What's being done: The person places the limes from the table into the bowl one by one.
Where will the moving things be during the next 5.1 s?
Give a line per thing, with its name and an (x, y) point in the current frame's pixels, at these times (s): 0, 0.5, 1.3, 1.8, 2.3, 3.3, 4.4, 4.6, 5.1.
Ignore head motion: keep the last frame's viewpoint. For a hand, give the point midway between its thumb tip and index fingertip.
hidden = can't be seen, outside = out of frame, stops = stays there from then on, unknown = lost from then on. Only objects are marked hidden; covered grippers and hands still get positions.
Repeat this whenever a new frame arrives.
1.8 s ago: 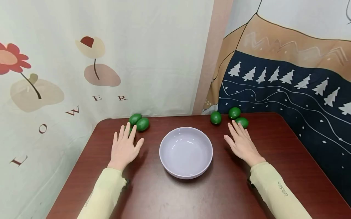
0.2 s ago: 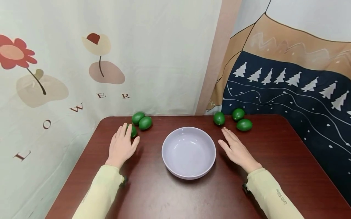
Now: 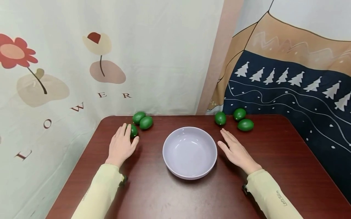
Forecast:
green lime: (133, 131) (133, 131) (133, 131) (132, 129) (133, 130) (136, 133) (146, 130) (148, 129) (152, 129)
left hand: (128, 131) (125, 129) (124, 127) (126, 128) (127, 129) (131, 131) (142, 128) (144, 128) (148, 128)
right hand: (215, 136) (211, 140) stops

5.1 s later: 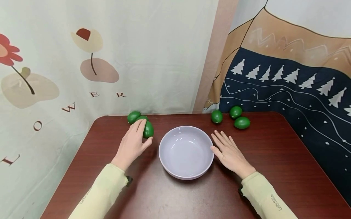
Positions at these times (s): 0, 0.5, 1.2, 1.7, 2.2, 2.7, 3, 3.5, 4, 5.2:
green lime: (148, 130) (152, 131) (158, 134) (163, 137) (168, 141) (172, 144) (174, 146) (174, 148) (174, 150) (172, 151)
left hand: (143, 128) (148, 130) (153, 133) (158, 136) (163, 141) (168, 145) (170, 146) (171, 149) (171, 151) (170, 145)

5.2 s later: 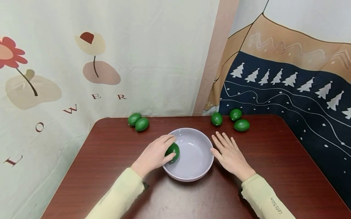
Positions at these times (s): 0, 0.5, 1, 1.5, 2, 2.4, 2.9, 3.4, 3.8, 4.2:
left hand: (171, 147) (166, 143) (160, 140) (153, 136) (148, 133) (143, 130) (141, 127) (139, 124) stops

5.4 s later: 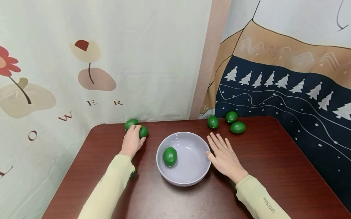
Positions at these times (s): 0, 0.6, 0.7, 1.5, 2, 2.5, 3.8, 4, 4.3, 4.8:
green lime: (142, 132) (142, 132) (142, 132) (142, 132) (142, 132) (143, 131) (154, 128) (156, 127) (158, 128) (165, 129)
left hand: (138, 132) (138, 132) (138, 133) (138, 132) (138, 132) (139, 131) (150, 128) (152, 128) (154, 128) (161, 130)

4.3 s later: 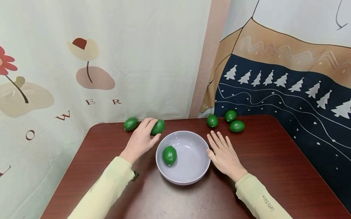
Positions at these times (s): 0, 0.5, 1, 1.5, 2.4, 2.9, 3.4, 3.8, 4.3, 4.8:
green lime: (157, 127) (164, 129) (171, 132) (177, 137) (182, 142) (182, 144) stops
left hand: (154, 128) (160, 130) (167, 133) (173, 138) (178, 143) (179, 145) (178, 146) (178, 146) (177, 146) (174, 144)

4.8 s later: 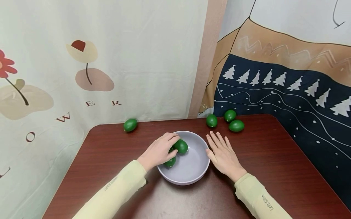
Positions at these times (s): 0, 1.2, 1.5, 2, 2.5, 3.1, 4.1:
left hand: (174, 145) (156, 135) (152, 133) (146, 131) (140, 129) (134, 127) (126, 125)

